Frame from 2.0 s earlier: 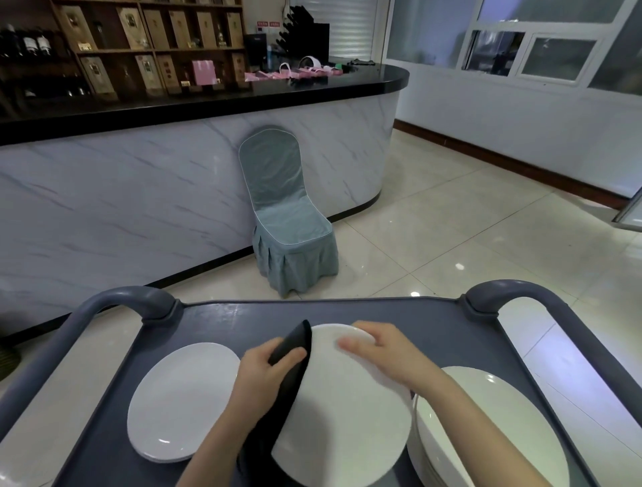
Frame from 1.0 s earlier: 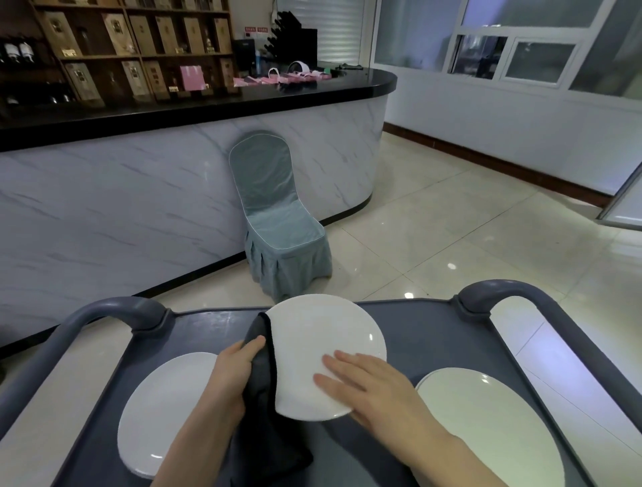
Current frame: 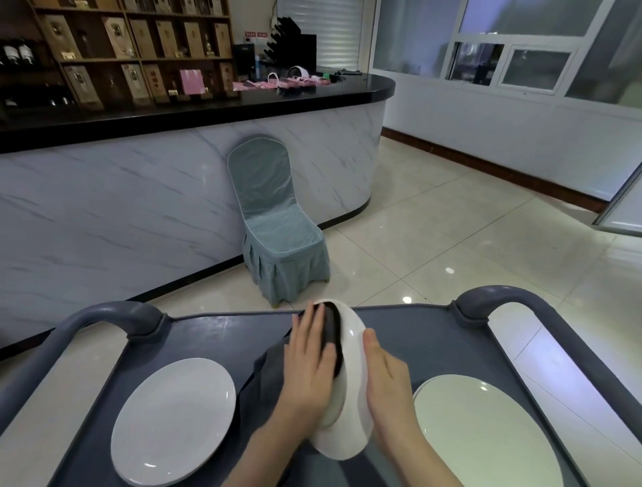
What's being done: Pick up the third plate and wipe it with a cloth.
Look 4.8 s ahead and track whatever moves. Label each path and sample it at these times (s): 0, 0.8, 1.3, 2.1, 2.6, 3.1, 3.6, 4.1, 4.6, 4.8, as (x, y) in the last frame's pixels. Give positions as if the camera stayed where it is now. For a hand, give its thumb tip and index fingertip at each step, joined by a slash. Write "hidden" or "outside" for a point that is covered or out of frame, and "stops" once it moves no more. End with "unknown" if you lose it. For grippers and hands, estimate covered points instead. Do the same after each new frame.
white plate with yellow mark underneath: (341, 380) (353, 337) (331, 305) (340, 364) (332, 384) (348, 348) (344, 430) (367, 377) (299, 361) (256, 378)
dark gray and purple cloth: (281, 382) (275, 411) (291, 376) (278, 385) (284, 387) (266, 400) (286, 382) (277, 404) (282, 431) (282, 431)
left hand: (325, 335)/(322, 304) (327, 406)/(307, 357) (351, 351)/(357, 310) (322, 348)/(319, 311) (347, 361)/(352, 318) (310, 357)/(290, 335) (360, 340)/(368, 305) (320, 392)/(323, 368) (252, 362)/(248, 351) (205, 393)/(203, 370)
right hand: (364, 330)/(352, 368) (407, 303)/(384, 315) (367, 329)/(341, 338) (374, 320)/(353, 349) (358, 339)/(330, 352) (392, 305)/(381, 343) (372, 348)/(347, 362) (411, 341)/(411, 381) (268, 415)/(266, 392) (284, 381)/(284, 347)

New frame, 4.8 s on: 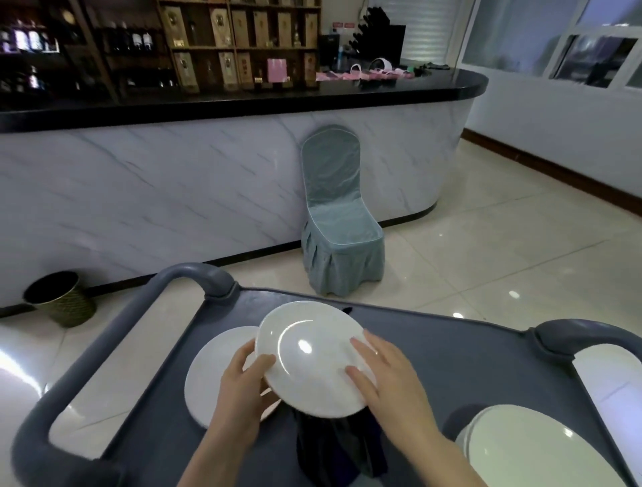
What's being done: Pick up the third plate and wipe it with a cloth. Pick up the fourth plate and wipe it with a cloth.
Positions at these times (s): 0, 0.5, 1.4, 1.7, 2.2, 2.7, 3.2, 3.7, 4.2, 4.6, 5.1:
white plate with yellow mark underneath: (316, 358) (253, 375) (242, 379) (234, 376) stops
white round plate: (542, 458) (542, 458) (542, 458) (542, 458) outside (513, 482) (463, 442) (439, 447) (394, 422) (402, 406) (422, 386)
dark gray and purple cloth: (336, 442) (336, 442) (336, 442) (336, 442) (336, 442) (336, 442) (336, 442) (333, 406) (345, 392) (364, 395) (376, 390)
left hand: (274, 360)/(274, 340) (198, 390)/(207, 368) (192, 378)/(187, 357) (301, 377)/(306, 369) (485, 472)/(476, 426) (470, 469)/(477, 434) (398, 405)/(401, 392) (344, 376)/(331, 383) (367, 419)/(389, 416) (399, 463)/(427, 457) (417, 418)/(408, 369)
right hand: (347, 368)/(349, 336) (305, 376)/(294, 361) (294, 373)/(299, 359) (374, 386)/(372, 371) outside/(620, 480) outside/(620, 476) (553, 445)/(542, 427) (500, 428)/(492, 454) (445, 398)/(431, 398) (457, 378)/(440, 387) (499, 360)/(481, 374)

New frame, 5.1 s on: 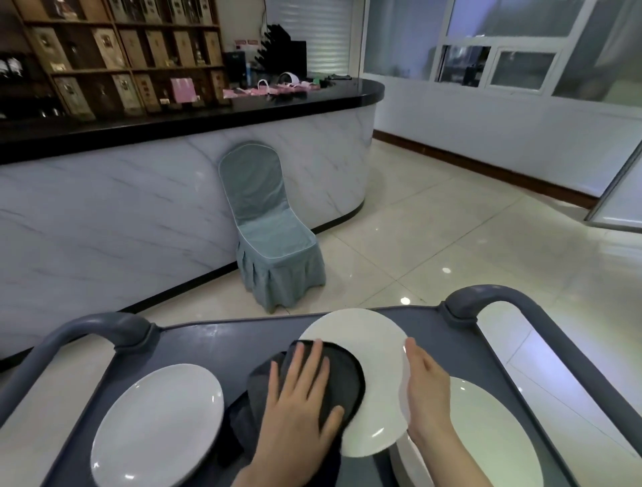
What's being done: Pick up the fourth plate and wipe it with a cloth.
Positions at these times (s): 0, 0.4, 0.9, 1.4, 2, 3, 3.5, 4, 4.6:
white round plate: (353, 382) (338, 400) (333, 390) (346, 372) (345, 408) (345, 383) (339, 354) (344, 406) (354, 424)
dark gray and purple cloth: (301, 402) (305, 410) (300, 405) (296, 414) (269, 424) (282, 427) (292, 425) (271, 423) (284, 428)
left hand: (341, 417)/(330, 371) (351, 390)/(356, 347) (359, 412)/(367, 368) (346, 437)/(352, 390) (319, 350)/(313, 345) (291, 355)/(287, 376) (281, 336)/(292, 347) (308, 344)/(293, 359) (316, 362)/(306, 367)
right hand: (404, 340)/(391, 357) (383, 357)/(379, 389) (384, 351)/(364, 363) (406, 336)/(391, 365) (354, 349)/(343, 349) (380, 331)/(370, 328) (383, 312)/(372, 311) (335, 334)/(345, 347) (336, 346)/(354, 367)

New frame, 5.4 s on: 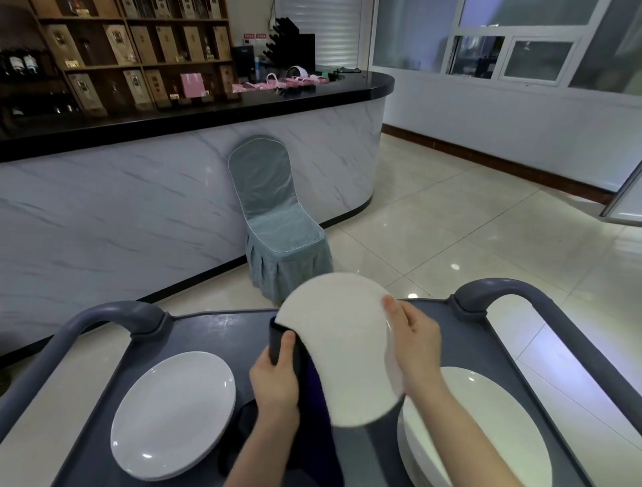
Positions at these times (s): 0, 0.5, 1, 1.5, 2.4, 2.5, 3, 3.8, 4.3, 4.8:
white round plate: (341, 349) (349, 390) (352, 381) (345, 367) (338, 357) (342, 386) (326, 340) (321, 338) (335, 368) (308, 333)
dark gray and purple cloth: (304, 417) (279, 408) (286, 408) (293, 417) (271, 406) (268, 413) (300, 424) (299, 419) (266, 405) (268, 406)
left hand: (289, 333)/(299, 345) (314, 329)/(300, 346) (303, 333)/(298, 351) (294, 338)/(299, 356) (288, 317)/(288, 336) (311, 324)/(300, 341) (273, 336)/(284, 347) (274, 341)/(282, 347) (285, 322)/(288, 336) (261, 323)/(263, 329)
right hand: (387, 297)/(394, 331) (347, 321)/(365, 339) (362, 314)/(364, 336) (377, 312)/(367, 326) (356, 307)/(357, 306) (337, 320)/(348, 331) (375, 318)/(361, 327) (371, 323)/(355, 327) (350, 305)/(350, 321) (327, 398)/(325, 336)

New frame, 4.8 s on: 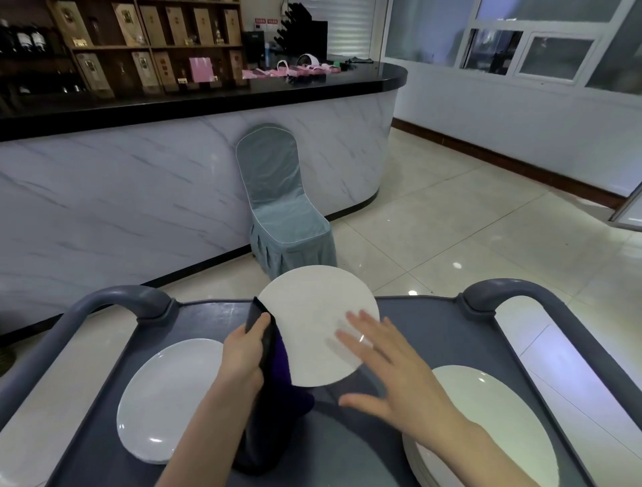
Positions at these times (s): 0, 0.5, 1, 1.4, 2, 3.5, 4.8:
white round plate: (317, 325) (321, 332) (344, 337) (342, 344) (348, 361) (346, 321) (355, 344)
dark gray and purple cloth: (276, 397) (292, 386) (284, 365) (288, 371) (290, 378) (292, 376) (271, 387)
left hand: (270, 314)/(273, 320) (288, 284)/(302, 291) (340, 313)/(332, 272) (355, 327)/(357, 283) (326, 305)/(326, 271) (363, 388)/(370, 333) (318, 352)/(308, 313)
right hand: (338, 392)/(337, 330) (322, 353)/(310, 345) (364, 300)/(339, 311) (370, 299)/(345, 315) (381, 309)/(365, 337) (398, 294)/(372, 300) (406, 305)/(384, 327)

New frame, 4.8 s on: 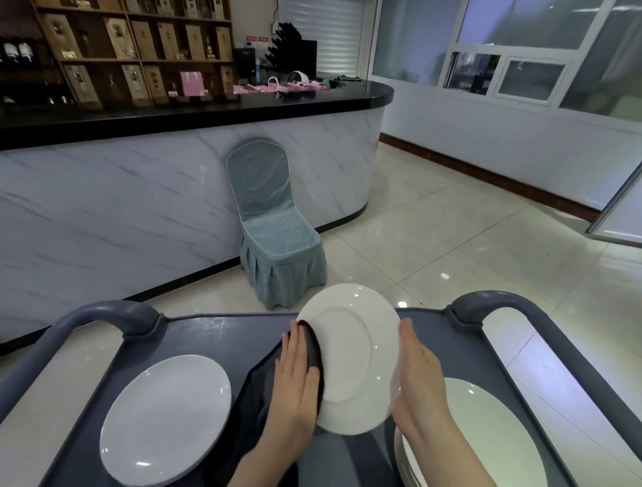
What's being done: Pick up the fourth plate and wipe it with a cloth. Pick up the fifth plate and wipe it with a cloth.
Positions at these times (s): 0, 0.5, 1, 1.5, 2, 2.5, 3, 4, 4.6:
white round plate: (348, 358) (347, 348) (351, 358) (359, 356) (302, 362) (224, 382) (173, 412) stops
dark gray and purple cloth: (263, 404) (263, 407) (261, 412) (262, 413) (275, 427) stops
left hand: (310, 367)/(301, 327) (318, 367)/(315, 324) (319, 363)/(315, 325) (327, 362)/(321, 328) (265, 348)/(259, 339) (167, 400)/(162, 382) (107, 439)/(114, 422) (154, 418)/(161, 403) (416, 426)/(402, 406)
right hand: (397, 319)/(376, 340) (395, 309)/(380, 326) (396, 318)/(379, 340) (400, 319)/(395, 350) (276, 400)/(269, 376) (279, 374)/(271, 362) (227, 397)/(215, 382) (256, 394)/(253, 385) (481, 431)/(478, 410)

